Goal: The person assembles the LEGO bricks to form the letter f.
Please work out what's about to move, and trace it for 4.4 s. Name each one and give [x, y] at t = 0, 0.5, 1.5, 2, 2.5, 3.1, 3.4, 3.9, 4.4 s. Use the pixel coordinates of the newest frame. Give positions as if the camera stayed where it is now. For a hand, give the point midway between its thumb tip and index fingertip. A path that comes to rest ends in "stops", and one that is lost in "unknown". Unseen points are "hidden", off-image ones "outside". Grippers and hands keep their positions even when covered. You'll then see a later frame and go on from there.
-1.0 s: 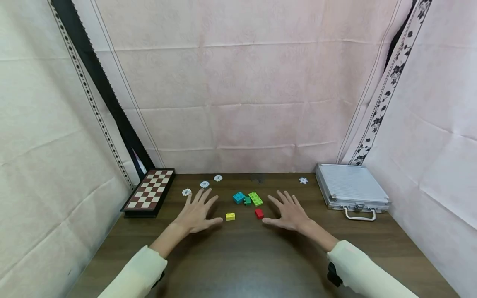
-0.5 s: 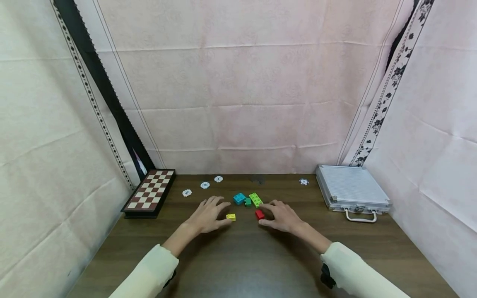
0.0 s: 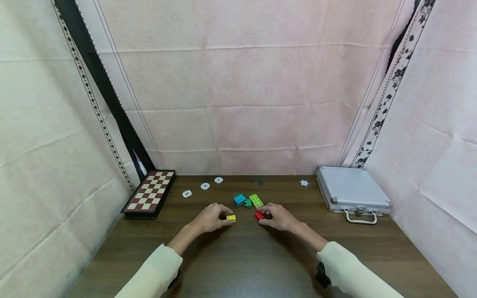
red LEGO brick: [259, 215] [258, 214] [255, 218] [239, 216] [234, 218] stops
right hand: [257, 216] [255, 216] [252, 219] [235, 218] [230, 219] [231, 221] [231, 221] [245, 204] [255, 202]

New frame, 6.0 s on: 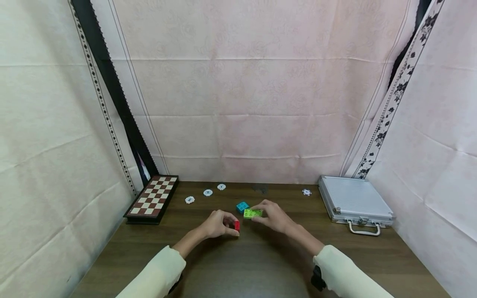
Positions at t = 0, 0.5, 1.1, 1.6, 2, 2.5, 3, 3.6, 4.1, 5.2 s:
lime green LEGO plate: [253, 214] [242, 221] [240, 223] stops
dark green LEGO brick: [250, 211] [250, 211] [250, 211] [250, 211] [250, 211] [250, 211] [250, 212] [253, 214] [252, 210] [239, 218]
right hand: [249, 214] [239, 222] [236, 224] [236, 225] [237, 221] [249, 210] [249, 212] [249, 215] [250, 212] [236, 220]

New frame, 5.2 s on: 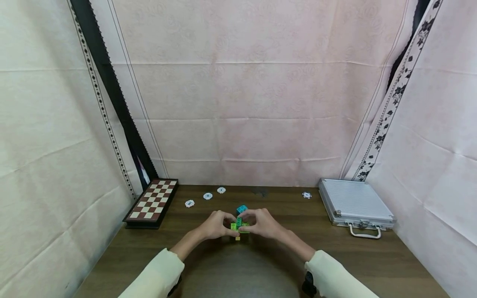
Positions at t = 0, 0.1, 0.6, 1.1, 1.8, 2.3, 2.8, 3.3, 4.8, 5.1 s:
turquoise blue LEGO brick: [242, 209] [242, 209] [242, 209] [242, 209] [242, 209] [242, 209] [242, 209] [243, 210] [261, 228] [262, 223]
right hand: [236, 224] [236, 224] [235, 224] [234, 224] [235, 226] [236, 225] [247, 208] [245, 210] [258, 227] [258, 223]

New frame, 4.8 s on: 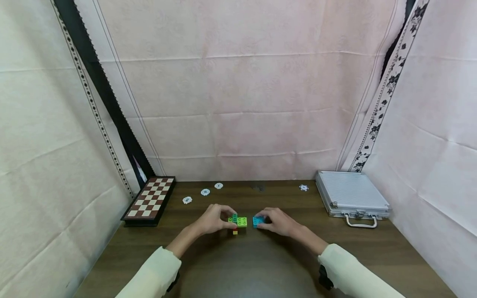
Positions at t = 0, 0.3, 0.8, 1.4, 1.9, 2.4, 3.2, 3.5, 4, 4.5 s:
yellow LEGO brick: [235, 233] [235, 233] [235, 233] [235, 233] [235, 233] [235, 233] [236, 232] [242, 231] [247, 227] [246, 227]
red LEGO brick: [235, 229] [235, 230] [235, 230] [235, 230] hidden hidden hidden [242, 226] [248, 222] [245, 221]
lime green LEGO plate: [238, 222] [239, 222] [238, 222] [238, 223] [238, 224] [238, 224] [239, 222] [244, 219] [249, 216] [248, 215]
dark green LEGO brick: [235, 219] [235, 219] [235, 219] [235, 220] [235, 221] hidden hidden hidden [248, 212] [245, 211]
turquoise blue LEGO brick: [258, 222] [259, 217] [252, 207] [238, 212] [238, 215] [238, 215] [240, 214] [245, 210] [252, 206] [248, 206]
left hand: [236, 221] [236, 221] [236, 221] [235, 222] [236, 222] [235, 224] [237, 221] [242, 214] [245, 209] [243, 210]
right hand: [255, 221] [255, 217] [248, 208] [235, 213] [235, 215] [234, 216] [236, 214] [242, 208] [252, 208] [250, 208]

